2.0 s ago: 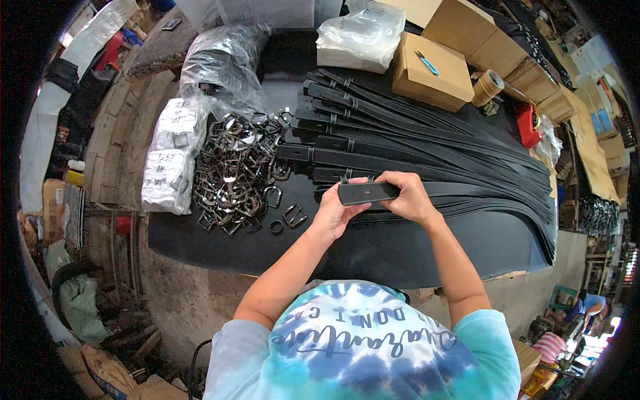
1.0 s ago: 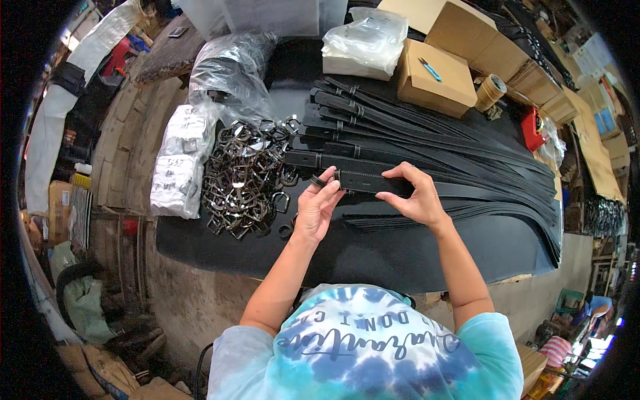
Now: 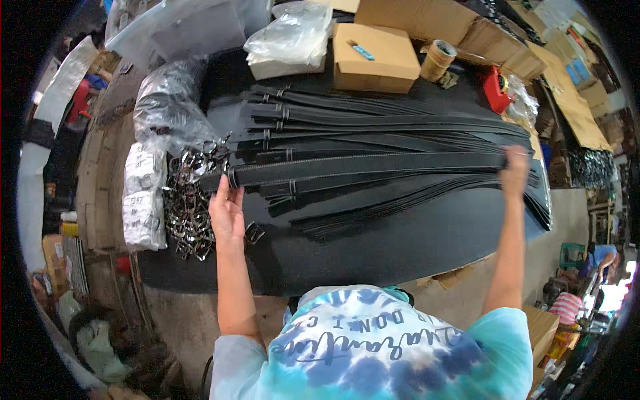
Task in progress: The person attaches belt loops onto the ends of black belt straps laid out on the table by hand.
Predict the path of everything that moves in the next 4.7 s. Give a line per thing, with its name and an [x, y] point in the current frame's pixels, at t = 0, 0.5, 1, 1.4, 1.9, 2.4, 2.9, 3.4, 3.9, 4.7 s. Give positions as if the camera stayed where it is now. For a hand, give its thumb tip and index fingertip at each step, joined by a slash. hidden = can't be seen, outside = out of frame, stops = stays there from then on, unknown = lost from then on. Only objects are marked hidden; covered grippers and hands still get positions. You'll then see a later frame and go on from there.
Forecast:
black belt strap: [385, 161] [406, 130] [394, 140] [394, 140] [394, 140] [394, 140] [394, 140] hidden hidden hidden
black belt strap: hidden hidden hidden [413, 186] [424, 175] [410, 176] [366, 157] [396, 132] [380, 132] [380, 132]
black belt loop: [232, 178] [265, 150] [271, 156] [271, 156] [271, 156] [271, 156] [271, 156] hidden hidden hidden
black belt loop: hidden hidden [224, 210] [254, 216] [294, 187] [334, 185] [224, 174] [272, 144] [267, 144] [267, 144]
black belt loop: [240, 245] [240, 245] [240, 245] [240, 245] [240, 245] [240, 245] [240, 245] [240, 245] [239, 246] [292, 201]
left hand: [224, 177]/[226, 176] [254, 152]/[256, 155] [211, 203]/[234, 204] [241, 213]/[254, 209] [295, 192]/[290, 173] [325, 185]/[322, 174] [213, 168]/[219, 165] [250, 148]/[251, 149] [251, 250]/[239, 235] [284, 202]/[295, 190]
right hand: [511, 166]/[506, 147] [563, 124]/[561, 107] [346, 210]/[344, 204] [345, 189]/[349, 188] [354, 183]/[361, 180] [350, 187]/[355, 181] [532, 162]/[526, 143] [552, 126]/[552, 107] [348, 212]/[346, 208] [356, 184]/[359, 181]

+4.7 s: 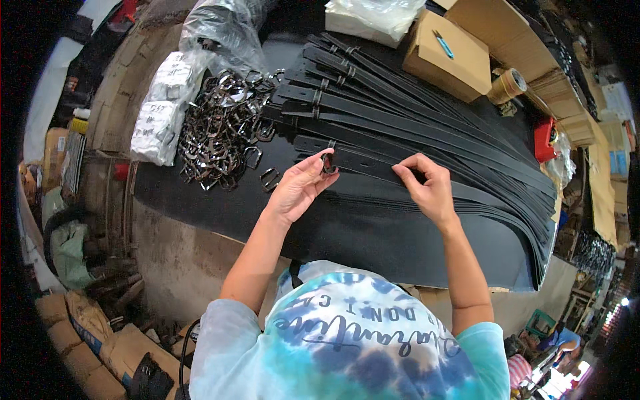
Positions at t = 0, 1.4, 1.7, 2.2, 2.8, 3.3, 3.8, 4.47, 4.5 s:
black belt strap: [470, 195] [450, 128] [434, 134] [433, 126] stops
black belt loop: [328, 162] [318, 82] [325, 94] stops
handful of black belt loops: hidden hidden hidden hidden hidden [234, 45] [224, 88] [274, 173] [274, 173]
left hand: [317, 161]/[330, 152] [300, 78]/[303, 82] [284, 84]/[285, 84] [220, 52]/[217, 47] [216, 53]/[207, 46] [241, 48]/[243, 40] [232, 98]/[230, 83] [265, 169]/[270, 148] [263, 167]/[269, 146]
right hand: [397, 170]/[400, 168] [592, 208]/[601, 194] [526, 168]/[534, 148] [456, 205]/[456, 191] [452, 214]/[452, 200] [445, 216]/[444, 204] [437, 211]/[435, 201] [316, 187]/[310, 170] [324, 185]/[318, 170]

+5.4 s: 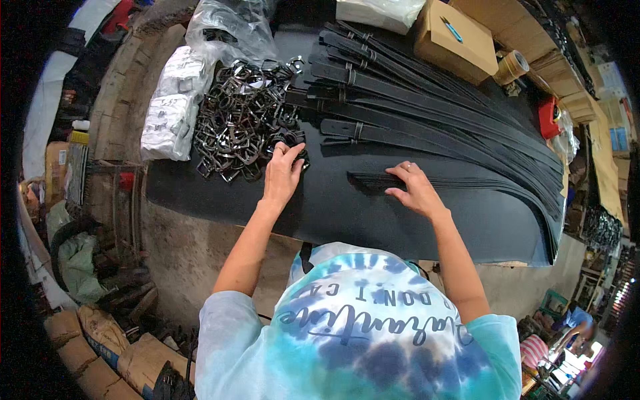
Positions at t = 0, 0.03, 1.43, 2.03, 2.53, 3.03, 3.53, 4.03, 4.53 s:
black belt loop: hidden hidden [327, 161] [327, 157] [318, 162] [361, 171] [343, 163] stops
black belt loop: hidden hidden hidden hidden hidden hidden hidden [290, 153] [386, 169]
left hand: [303, 161]/[300, 145] [301, 161]/[300, 145] [313, 162]/[316, 152] [317, 158]/[322, 150] [310, 163]/[317, 160] [350, 175]/[354, 174] [308, 163]/[298, 149] [304, 157]/[290, 148] [391, 177]/[386, 164]
right hand: [389, 193]/[390, 170] [389, 192]/[390, 170] [399, 195]/[398, 172] [386, 181]/[388, 157] [383, 165]/[392, 150] [390, 172]/[400, 157] [394, 165]/[403, 150] stops

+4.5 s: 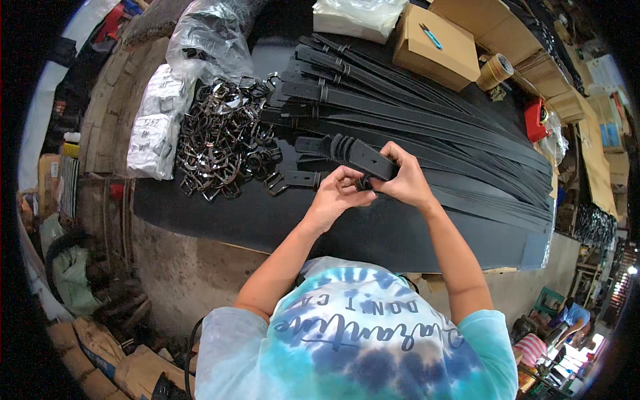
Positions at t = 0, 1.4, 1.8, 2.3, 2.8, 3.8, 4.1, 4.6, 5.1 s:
black belt loop: [362, 184] [308, 166] [344, 174] hidden hidden hidden hidden hidden hidden
black belt loop: hidden hidden [337, 211] [313, 179] [305, 165] hidden hidden hidden hidden
black belt loop: hidden hidden hidden hidden hidden [257, 164] [252, 168] [296, 157] [319, 156]
left hand: [367, 192]/[362, 179] [307, 167]/[308, 164] [334, 184]/[351, 195] [297, 171]/[315, 165] [296, 168]/[298, 157] [259, 166]/[254, 154] [257, 165]/[253, 162] [289, 169]/[290, 153] [314, 161]/[320, 145]
right hand: [373, 182]/[382, 167] [364, 180]/[374, 167] [364, 179]/[370, 166] [370, 180]/[373, 158] [366, 179]/[371, 166] [363, 182]/[367, 167] [365, 181]/[370, 165] [367, 187]/[367, 163] [365, 183]/[370, 169]

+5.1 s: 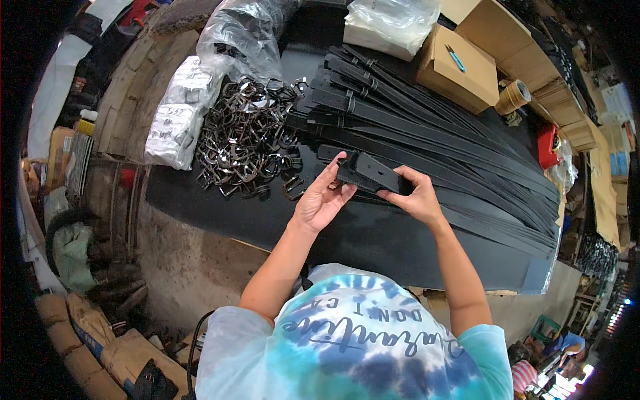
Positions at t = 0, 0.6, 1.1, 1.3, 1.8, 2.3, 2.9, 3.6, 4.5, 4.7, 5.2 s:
black belt loop: [340, 165] [334, 164] [347, 194] [370, 193] hidden hidden hidden hidden hidden hidden hidden
black belt loop: hidden hidden hidden hidden [291, 181] [333, 174] [340, 179] [346, 180] hidden hidden hidden
black belt loop: hidden hidden hidden hidden hidden hidden hidden [284, 168] [322, 167] [325, 167] [330, 177]
left hand: [335, 169]/[341, 154] [329, 167]/[331, 152] [362, 196]/[357, 190] [338, 196]/[341, 197] [281, 180]/[291, 176] [326, 182]/[330, 169] [347, 188]/[339, 166] [292, 170]/[286, 156] [312, 157]/[327, 154] [326, 153]/[331, 165] [329, 169]/[330, 170]
right hand: [381, 196]/[388, 182] [387, 192]/[401, 176] [376, 207]/[388, 190] [379, 203]/[389, 184] [381, 208]/[386, 190] [396, 194]/[404, 176] [392, 197]/[399, 179] [386, 201]/[395, 184] [381, 193]/[385, 171] [383, 198]/[387, 174] [384, 206]/[387, 183]

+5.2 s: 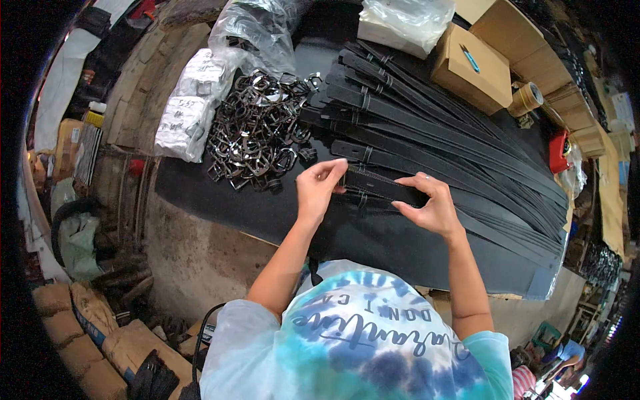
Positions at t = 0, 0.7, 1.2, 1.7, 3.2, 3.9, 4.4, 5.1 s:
bunch of black belt straps: [477, 226] [471, 228] [459, 216] stops
handful of black belt loops: [308, 155] [308, 155] [308, 155] [297, 147] [240, 124] [240, 76] [246, 47] hidden
black belt loop: [345, 174] [381, 190] [359, 158] stops
left hand: [344, 166]/[345, 166] [372, 209]/[373, 194] [268, 170]/[265, 163] [313, 150]/[305, 139] [251, 127]/[243, 117] [254, 80]/[249, 74] [256, 55]/[249, 46] [302, 188]/[308, 169]
right hand: [399, 205]/[402, 182] [396, 208]/[399, 183] [395, 184]/[403, 158] [384, 205]/[384, 191] [383, 216]/[380, 207] [396, 229]/[404, 216] [393, 227]/[402, 214] [367, 305]/[368, 303]

